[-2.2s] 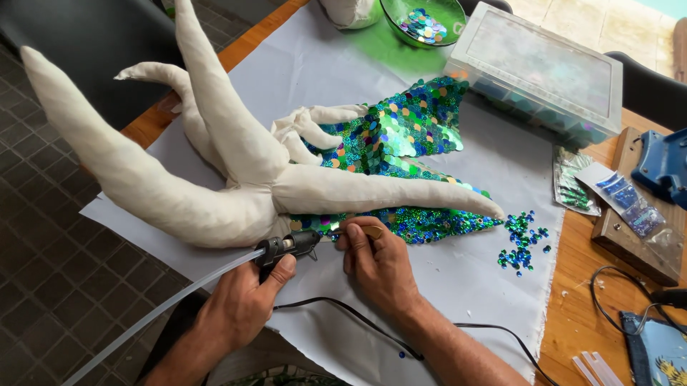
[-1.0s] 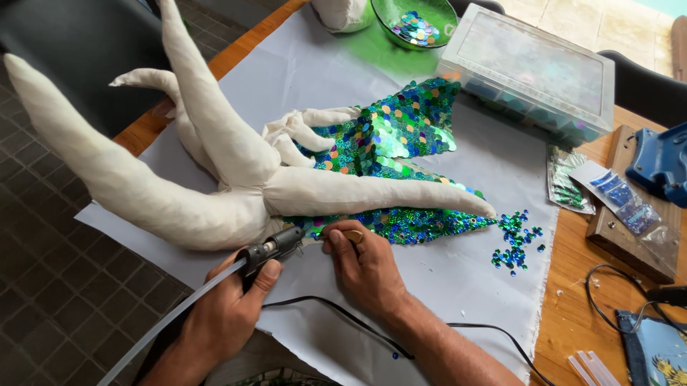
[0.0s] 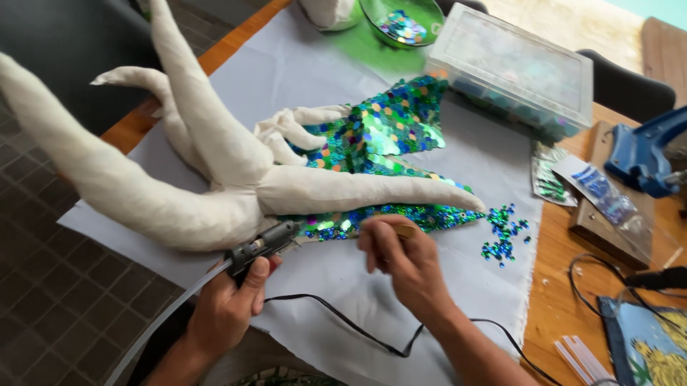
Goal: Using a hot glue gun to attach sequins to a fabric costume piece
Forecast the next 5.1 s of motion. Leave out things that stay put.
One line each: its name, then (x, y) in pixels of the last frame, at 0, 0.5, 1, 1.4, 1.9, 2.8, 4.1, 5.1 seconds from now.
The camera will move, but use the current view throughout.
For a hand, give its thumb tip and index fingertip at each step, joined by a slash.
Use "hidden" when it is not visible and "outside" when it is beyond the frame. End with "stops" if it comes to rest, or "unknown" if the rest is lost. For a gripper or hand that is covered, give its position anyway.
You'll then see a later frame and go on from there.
black hot glue gun: (263, 246) (262, 244) (251, 244) (251, 244) (251, 246) (272, 256) (278, 253) (262, 242)
wooden-handled pick tool: (393, 229) (418, 297) (445, 366) (428, 368) (432, 343) (361, 223) (348, 229) (365, 225)
left hand: (259, 260)/(281, 274) (258, 261)/(279, 256) (251, 261)/(277, 252) (252, 260)/(278, 252) (252, 262)/(278, 252) (273, 268)/(272, 275) (285, 264)/(280, 269) (260, 256)/(279, 268)
right hand: (380, 225)/(362, 229) (416, 272)/(403, 304) (431, 358)/(419, 371) (414, 364)/(401, 357) (416, 333)/(404, 341) (350, 217)/(339, 225) (334, 226)/(327, 233) (355, 220)/(342, 224)

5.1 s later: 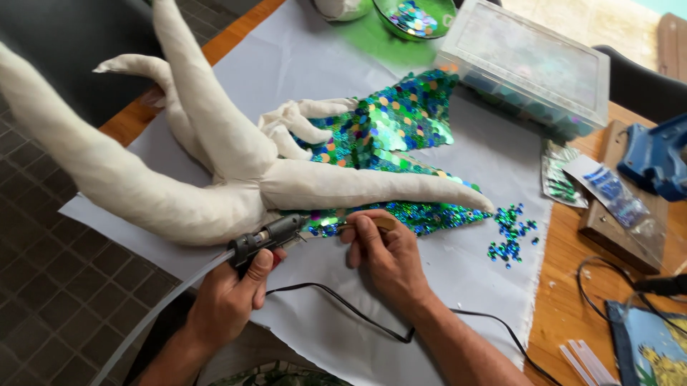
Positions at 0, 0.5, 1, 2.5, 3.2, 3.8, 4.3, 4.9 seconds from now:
black hot glue gun: (266, 238) (259, 242) (258, 241) (285, 250) (295, 245) (288, 246) (272, 236) (273, 235)
wooden-handled pick tool: (371, 223) (569, 243) (568, 230) (449, 231) (379, 224) (373, 226) (352, 233) (346, 234)
left hand: (264, 252)/(283, 264) (255, 255)/(280, 259) (253, 254)/(279, 259) (284, 268)/(285, 258) (304, 256)/(289, 269) (297, 258)/(279, 268) (268, 253)/(290, 255) (269, 253)/(289, 256)
right hand: (361, 218)/(348, 222) (562, 230)/(541, 237) (558, 218)/(543, 224) (433, 224)/(419, 232) (367, 217)/(356, 230) (361, 223)/(352, 232) (337, 230)/(329, 235) (334, 232)/(325, 238)

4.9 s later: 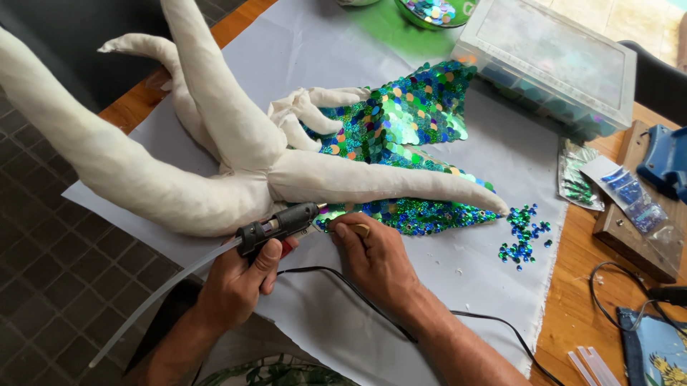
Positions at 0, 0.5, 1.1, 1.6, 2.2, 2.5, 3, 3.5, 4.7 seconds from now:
black hot glue gun: (278, 226) (279, 231) (280, 234) (280, 235) (287, 238) (294, 240) (305, 238) (308, 242) (310, 240)
wooden-handled pick tool: (353, 227) (501, 233) (580, 261) (577, 260) (590, 267) (587, 265) (586, 266) (587, 267) (411, 219)
left hand: (274, 244)/(293, 248) (277, 248)/(270, 289) (279, 245)/(296, 264) (280, 246)/(297, 266) (285, 254)/(295, 275) (299, 252)/(292, 250) (314, 248)/(300, 255) (318, 254)/(298, 258) (319, 253)/(296, 266)
right hand: (341, 226)/(332, 231) (496, 228)/(477, 232) (576, 249)/(549, 258) (569, 248)/(548, 256) (579, 251)/(564, 258) (575, 249)/(554, 259) (573, 250)/(551, 260) (577, 252)/(554, 261) (400, 212)/(385, 227)

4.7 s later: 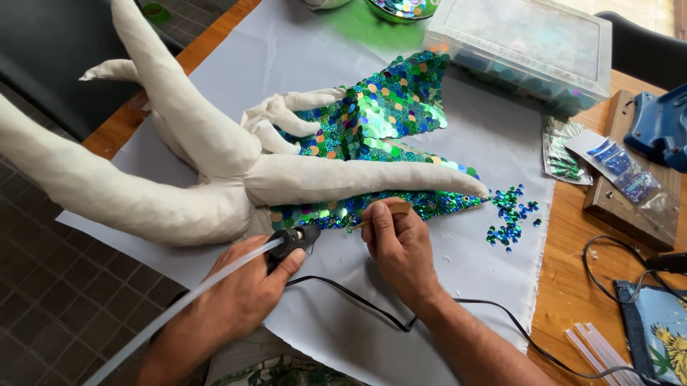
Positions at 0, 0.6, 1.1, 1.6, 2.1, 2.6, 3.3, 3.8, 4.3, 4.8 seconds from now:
black hot glue gun: (293, 240) (253, 246) (254, 247) (226, 269) (240, 265) (220, 261) (228, 244) (253, 243) (258, 242) (266, 243)
wooden-handled pick tool: (389, 210) (345, 218) (342, 218) (377, 247) (409, 236) (581, 219) (584, 217) (453, 212) (350, 208) (352, 208)
left hand: (301, 252)/(282, 267) (243, 265)/(272, 255) (245, 267)/(275, 257) (201, 291)/(267, 284) (243, 288)/(264, 263) (220, 283)/(256, 264) (231, 263)/(258, 250) (257, 257)/(252, 275) (261, 253)/(261, 256) (273, 254)/(257, 274)
right hand: (376, 204)/(363, 220) (333, 214)/(328, 224) (331, 216)/(326, 226) (359, 243)/(345, 252) (395, 235)/(385, 232) (571, 206)/(554, 216) (571, 205)/(553, 214) (437, 205)/(421, 217) (338, 204)/(329, 217) (338, 204)/(331, 219)

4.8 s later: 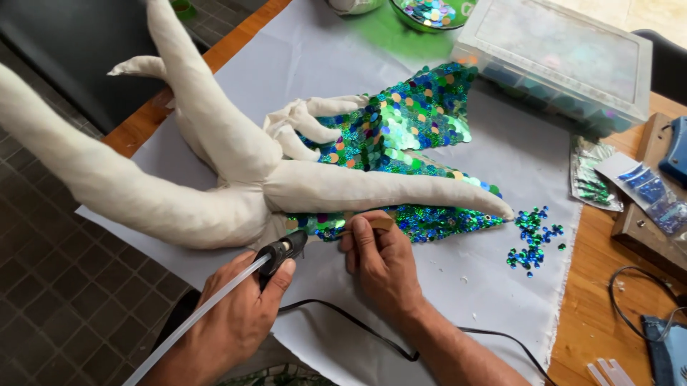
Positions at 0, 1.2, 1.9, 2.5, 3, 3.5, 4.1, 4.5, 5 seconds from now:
black hot glue gun: (281, 251) (256, 257) (252, 255) (242, 255) stops
wooden-handled pick tool: (372, 223) (339, 238) (478, 228) (586, 262) (589, 259) (595, 262) stops
left hand: (288, 263)/(270, 281) (245, 278)/(285, 272) (241, 275)/(282, 266) (237, 274)/(274, 262) (236, 273)/(270, 259) (240, 272)/(275, 263) stops
right hand: (358, 218)/(350, 233) (320, 236)/(312, 238) (476, 222)/(461, 224) (576, 249)/(554, 261) (574, 245)/(550, 262) (584, 247)/(557, 259) (584, 247)/(557, 262) (579, 246)/(547, 259) (578, 246)/(560, 254)

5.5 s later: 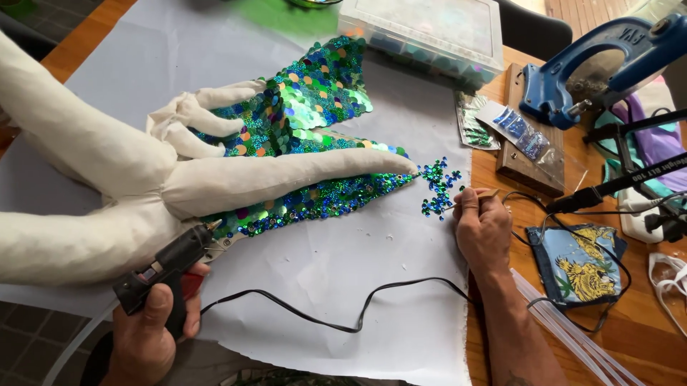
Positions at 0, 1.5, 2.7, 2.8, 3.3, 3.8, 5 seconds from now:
black hot glue gun: (164, 268) (201, 257) (198, 256) (184, 259) (180, 263) (178, 267) (167, 268)
wooden-handled pick tool: (480, 195) (292, 209) (283, 216) (273, 220) (265, 228) (362, 204) (453, 203)
left hand: (159, 288)/(196, 266) (206, 273)/(205, 278) (200, 271)/(202, 275) (183, 273)/(206, 289) (173, 284)/(214, 279) (169, 288)/(209, 278) (163, 285)/(204, 277)
right hand: (468, 190)/(456, 200) (278, 208)/(272, 223) (264, 216)/(258, 226) (257, 223)/(249, 224) (245, 230)/(240, 230) (346, 201)/(336, 207) (436, 199)/(434, 201)

